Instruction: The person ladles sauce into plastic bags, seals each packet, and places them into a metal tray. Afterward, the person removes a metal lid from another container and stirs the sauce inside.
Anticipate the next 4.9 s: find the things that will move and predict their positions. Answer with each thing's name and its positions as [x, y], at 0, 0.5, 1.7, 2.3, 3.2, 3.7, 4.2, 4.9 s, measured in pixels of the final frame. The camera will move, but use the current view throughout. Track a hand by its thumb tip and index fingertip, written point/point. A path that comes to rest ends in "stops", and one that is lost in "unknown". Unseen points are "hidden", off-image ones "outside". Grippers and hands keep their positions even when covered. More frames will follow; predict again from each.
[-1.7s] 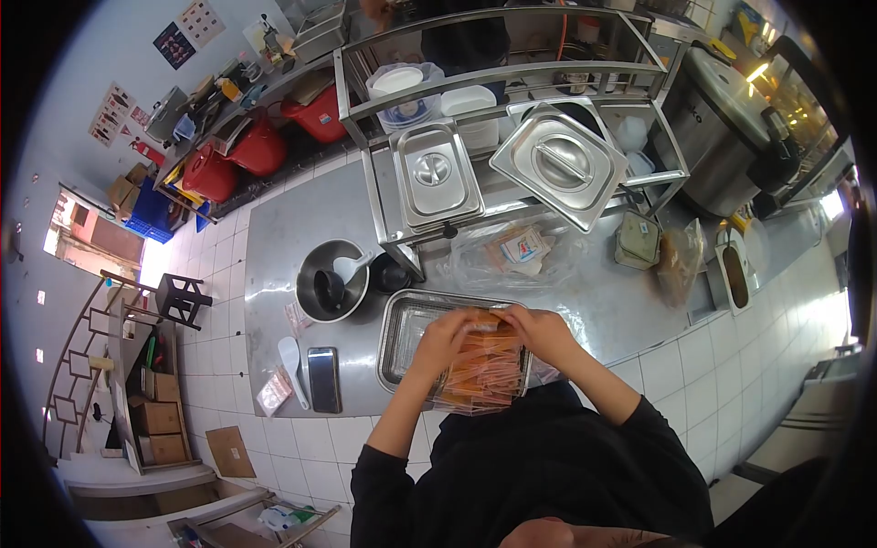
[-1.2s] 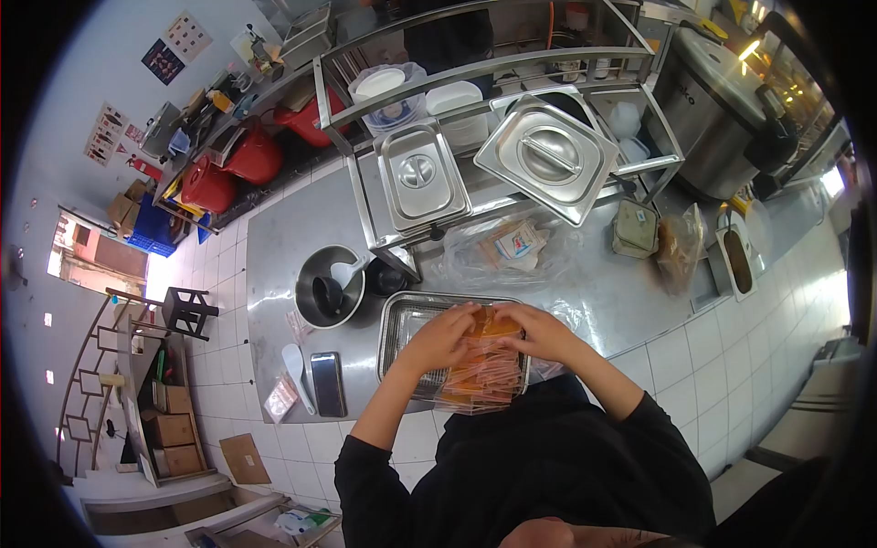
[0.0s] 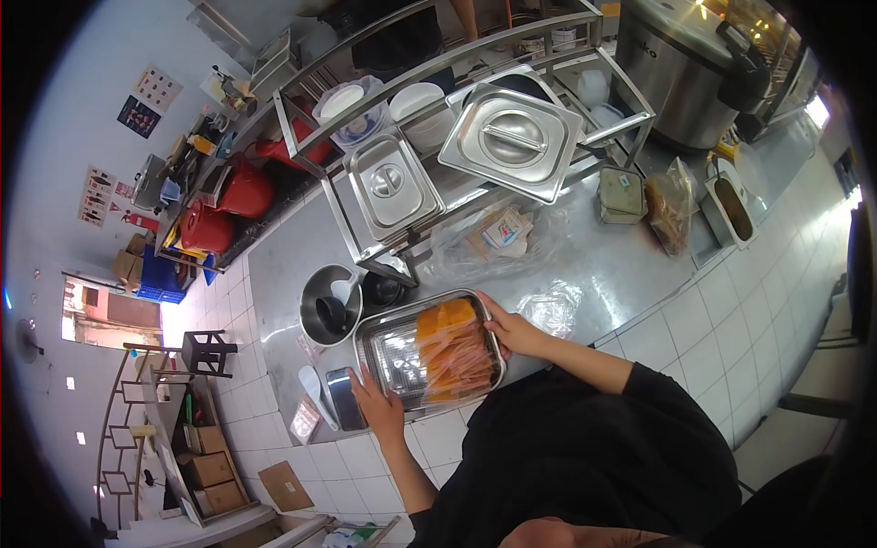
rectangular metal tray of sauce packets: [429, 353] [404, 357] stops
square metal lid with ladle notch: [511, 141] [511, 141] [640, 235] [619, 216] [603, 278] [651, 269] [731, 211] [728, 213]
square metal container of brown sauce: [521, 88] [521, 88] [521, 88] [521, 88] [521, 88] [521, 88] [521, 88] [521, 120]
left hand: [388, 390]/[363, 366] [519, 374]/[525, 355] [565, 216]/[529, 189] [561, 216]/[547, 187] [571, 283]/[553, 267] [567, 269]/[548, 247] [554, 267]/[547, 249] [457, 144]/[458, 140]
right hand: [486, 327]/[479, 292] [561, 295]/[558, 281] [658, 222]/[638, 218] [687, 246]/[672, 238] [645, 263]/[647, 248] [696, 248]/[692, 246] [751, 252]/[751, 245] [568, 103]/[560, 103]

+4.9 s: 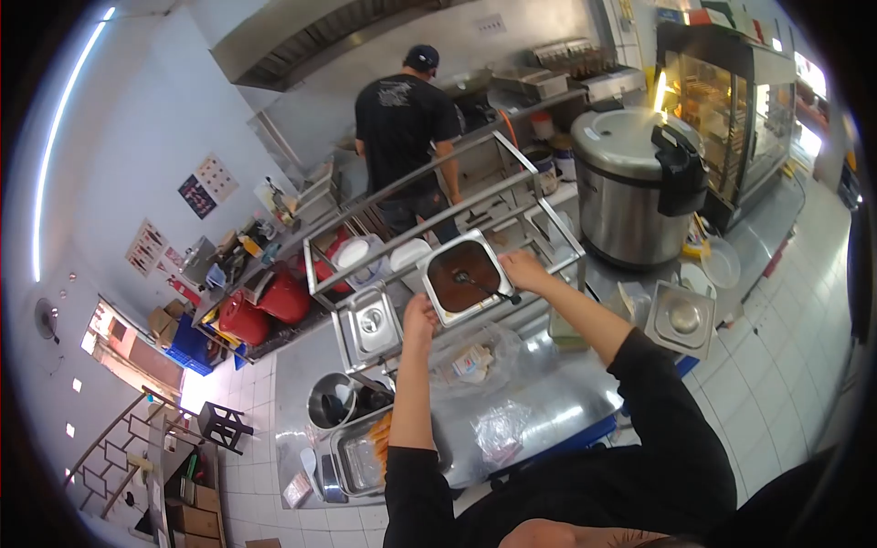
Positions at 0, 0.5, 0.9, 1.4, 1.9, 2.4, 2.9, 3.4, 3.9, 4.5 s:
square metal container of brown sauce: [465, 278] [449, 256] [535, 347] [559, 400] stops
black-handled metal ladle: [486, 289] [474, 263] [561, 364] [579, 412] [571, 403] [584, 391] [584, 394] [583, 395] [577, 404] [576, 397]
stack of small clear plastic bags: [500, 432] [500, 432] [500, 432] [500, 432] [489, 430] [477, 422] stops
left hand: [421, 297]/[426, 292] [401, 273]/[406, 271] [478, 364]/[485, 360] [522, 415]/[526, 414] [509, 439]/[509, 424] [498, 443]/[497, 435] [589, 496]/[620, 483] [438, 513]/[468, 538] [449, 529]/outside [462, 542]/outside
right hand: [500, 260]/[500, 259] [487, 235]/[484, 245] [583, 327]/[582, 333] [595, 392]/[596, 392] [590, 425]/[585, 415] [619, 368]/[609, 383] [613, 365]/[606, 381] [612, 366]/[607, 382] [589, 392]/[590, 391] [594, 393]/[589, 390]

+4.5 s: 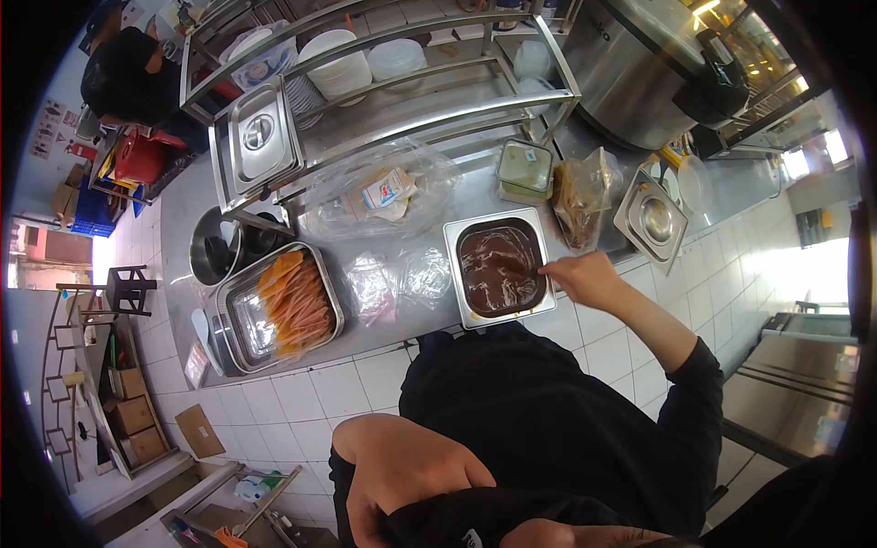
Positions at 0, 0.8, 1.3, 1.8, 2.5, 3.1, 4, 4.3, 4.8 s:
black-handled metal ladle: [525, 270] [525, 273] [527, 273] [526, 285] [525, 276] [528, 266] [534, 249] [537, 289] [521, 294]
left hand: [425, 540]/[471, 546] [371, 524]/[423, 539] [365, 525]/[417, 539] [367, 528]/[421, 542] [368, 526]/[423, 537] [360, 519]/[418, 533] [354, 527]/[415, 539] [351, 522]/[412, 537] [341, 512]/[405, 529]
right hand: [553, 275]/[547, 268] [557, 277]/[550, 271] [556, 284]/[547, 278] [558, 286]/[551, 280] [558, 283]/[551, 277] [571, 278]/[553, 271] [580, 258]/[570, 251] [587, 296]/[577, 292] [560, 305]/[551, 296]

